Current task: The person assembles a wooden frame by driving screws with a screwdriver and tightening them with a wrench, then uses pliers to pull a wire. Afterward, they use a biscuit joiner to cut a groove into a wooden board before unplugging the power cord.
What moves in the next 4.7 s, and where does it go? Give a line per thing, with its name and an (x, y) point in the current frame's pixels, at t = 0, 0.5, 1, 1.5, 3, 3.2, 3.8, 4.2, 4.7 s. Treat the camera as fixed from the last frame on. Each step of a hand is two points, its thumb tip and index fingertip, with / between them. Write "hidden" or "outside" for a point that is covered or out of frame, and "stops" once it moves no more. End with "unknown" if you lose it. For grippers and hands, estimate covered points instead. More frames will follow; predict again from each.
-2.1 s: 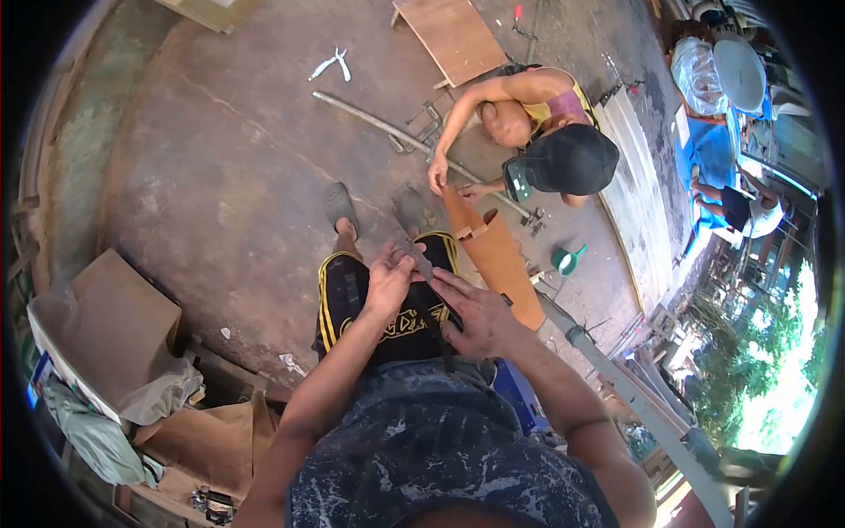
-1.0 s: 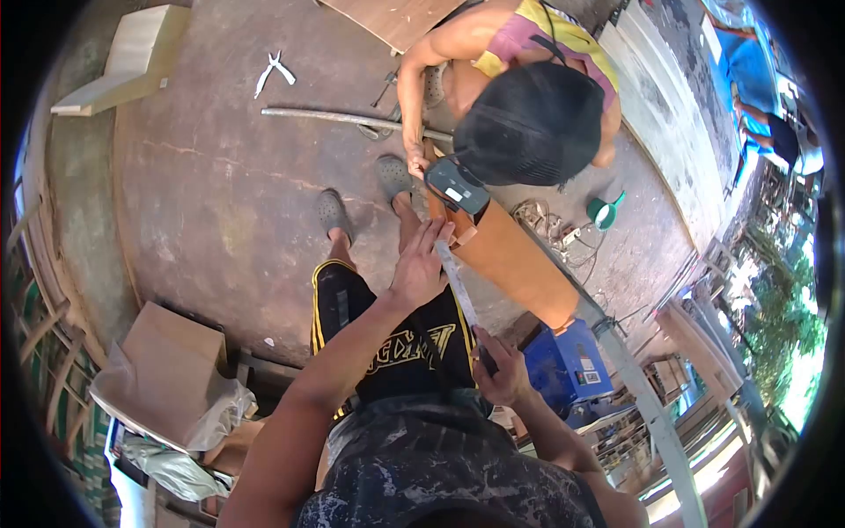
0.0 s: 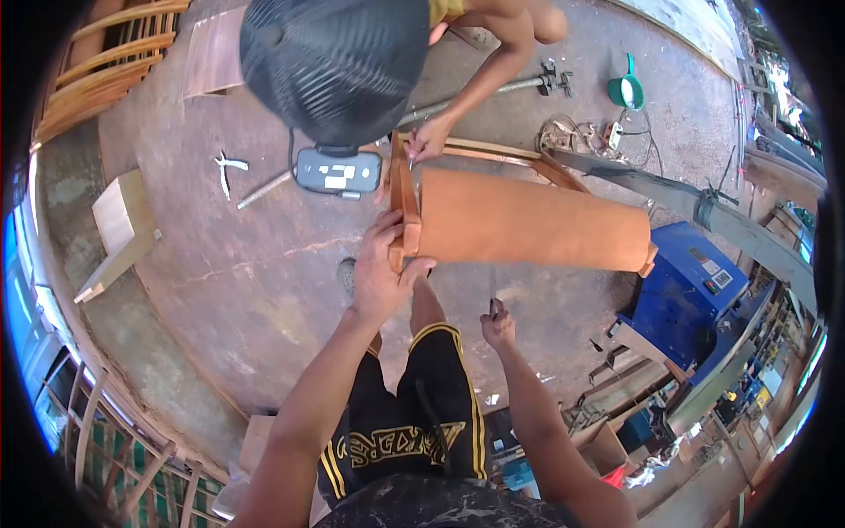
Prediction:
metal try square: (494, 296) hidden hidden hidden (452, 243) stops
wooden chair frame with brown fabric: (518, 220) (504, 244) (507, 244) (508, 240) (549, 128) (578, 158) (533, 123) (529, 137) (474, 144)
left hand: (435, 265)/(401, 228) (433, 263)/(394, 226) (427, 259)/(387, 224) (438, 252)/(399, 217) (418, 226)/(413, 149) (423, 222)/(415, 148) (400, 167)/(416, 157) (401, 208)/(412, 188) (402, 207)/(412, 194)
right hand: (483, 317)/(495, 300) (480, 269)/(489, 260) (486, 288)/(495, 278) (484, 278)/(495, 263) (411, 272)/(425, 266) (419, 216)/(454, 193) (454, 240)/(478, 222) (465, 253)/(480, 238) (449, 235)/(472, 221)

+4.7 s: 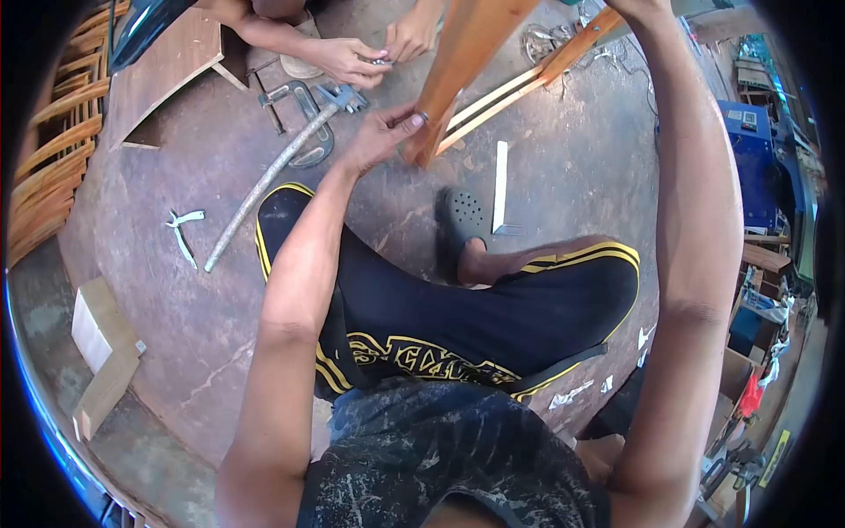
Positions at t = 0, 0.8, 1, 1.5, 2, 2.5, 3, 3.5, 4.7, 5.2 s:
wooden chair frame with brown fabric: (469, 53) (451, 54) (451, 30) outside outside outside outside outside outside outside
small metal wrench: hidden hidden hidden (456, 28) (440, 27) (425, 27) (488, 102) (493, 104) (471, 100) (467, 94)
left hand: (422, 118)/(427, 106) (386, 85)/(407, 79) (393, 43)/(440, 43) (398, 58)/(429, 65) (387, 70)/(430, 69) (413, 74)/(440, 70) (405, 74)/(440, 73) (404, 74)/(437, 70) (392, 67)/(420, 95) (381, 68)/(403, 94)
right hand: outside outside outside (475, 57)/(484, 35) (422, 45)/(425, 38) (432, 42)/(426, 40) (497, 108)/(490, 114) (501, 116)/(488, 113) (480, 124)/(466, 116) (477, 122)/(463, 108)

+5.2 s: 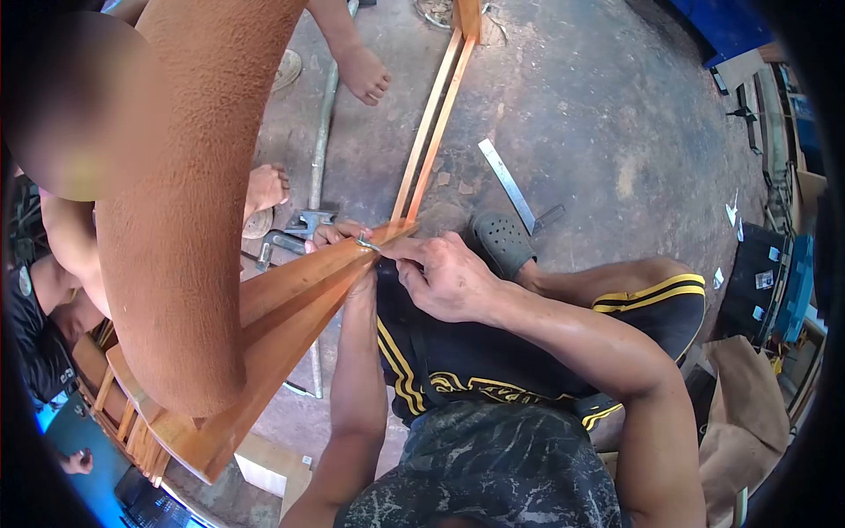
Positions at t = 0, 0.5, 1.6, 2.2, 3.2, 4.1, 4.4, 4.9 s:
wooden chair frame with brown fabric: (191, 224) (199, 226) (287, 45) (289, 22) (227, 138) (263, 203) (232, 190) (234, 197)
small metal wrench: (376, 248) (378, 249) (396, 218) (480, 261) (438, 263) (397, 275) (410, 239) (391, 250)
left hand: (301, 244)/(339, 245) (305, 246)/(340, 243) (365, 280)/(355, 230) (357, 255)/(361, 224) (359, 265)/(363, 236) (370, 270)/(363, 237) (359, 271)/(361, 236) (362, 274)/(359, 233)
right hand: (409, 264)/(388, 251) (412, 262)/(392, 249) (414, 236)/(404, 234) (478, 298)/(456, 237) (454, 274)/(436, 255) (431, 294)/(414, 274) (450, 254)/(437, 237) (440, 264)/(417, 245)

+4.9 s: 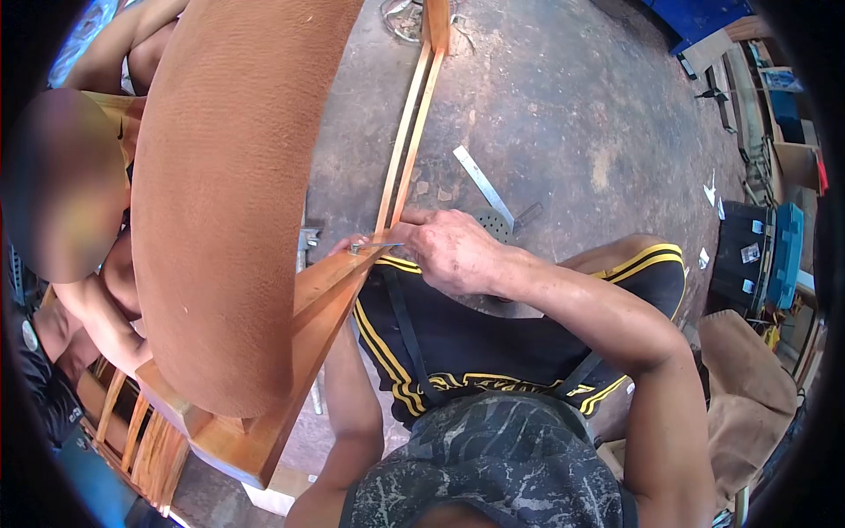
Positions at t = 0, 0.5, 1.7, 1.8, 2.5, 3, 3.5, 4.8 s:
wooden chair frame with brown fabric: (231, 211) (218, 224) (201, 245) (199, 245) (211, 251) (284, 230) (289, 224) (406, 51)
small metal wrench: (378, 246) (375, 254) (362, 253) (363, 253) (364, 253) (389, 259) (381, 257) (436, 270)
left hand: (353, 275)/(347, 238) (347, 276)/(348, 241) (336, 272)/(335, 248) (337, 273)/(335, 249) (339, 275)/(335, 251) (316, 278)/(312, 261) (335, 278)/(329, 255) (323, 304)/(314, 295)
right hand: (423, 255)/(400, 241) (399, 257)/(385, 253) (384, 259)/(372, 250) (384, 259)/(372, 251) (388, 261)/(377, 254) (403, 259)/(396, 259) (397, 258)/(384, 256) (421, 248)/(434, 251)

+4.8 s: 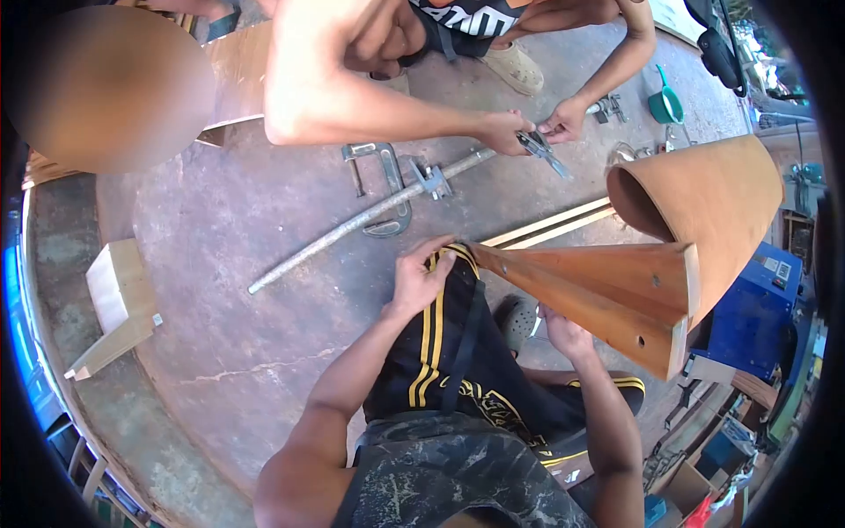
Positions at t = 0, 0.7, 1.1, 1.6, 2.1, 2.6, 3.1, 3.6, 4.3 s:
wooden chair frame with brown fabric: (673, 238) (684, 255) (698, 272) (678, 283) (684, 297) (686, 309) (677, 314) (669, 298) (664, 294)
small metal wrench: (536, 323) hidden hidden hidden hidden hidden hidden (554, 303) (549, 296)
long-nose locking pliers: (543, 150) (543, 150) (561, 153) (424, 319) (460, 372) (478, 330) (471, 317) (464, 307) (462, 310)
left hand: (456, 256)/(454, 241) (536, 192)/(546, 169) (547, 164)/(545, 148) (414, 323)/(426, 284) (453, 385)/(471, 373) (472, 359)/(484, 339) (459, 347)/(465, 325) (456, 331)/(458, 303) (455, 331)/(461, 303)
right hand: (548, 304)/(547, 313) (557, 309)/(557, 306) (553, 315)/(551, 296) (554, 311)/(551, 295) (561, 314)/(557, 299) (561, 319)/(556, 314) (563, 321)/(558, 309) (558, 314)/(549, 301) (559, 312)/(549, 299)

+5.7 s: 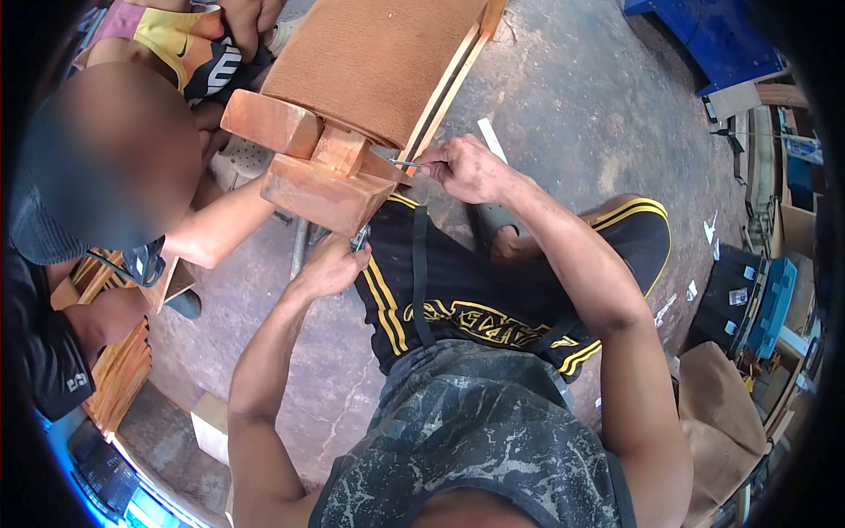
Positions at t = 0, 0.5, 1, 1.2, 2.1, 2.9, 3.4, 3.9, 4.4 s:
wooden chair frame with brown fabric: (370, 79) (370, 79) (370, 79) (370, 79) (406, 66) (379, 86) (365, 88) (386, 67) (377, 64)
small metal wrench: (411, 164) (406, 162) (426, 164) hidden hidden (421, 164) (414, 163) (421, 161) (428, 159)
long-nose locking pliers: (360, 239) (361, 240) hidden hidden (375, 231) (370, 234) (366, 241) (362, 247) (415, 276)
left hand: (361, 254)/(361, 237) (368, 250)/(360, 228) (360, 248)/(363, 243) (357, 276)/(366, 257) (375, 248)/(365, 237) (371, 243)/(363, 222) (382, 246)/(376, 214) (377, 251)/(373, 232) (416, 287)/(416, 247)

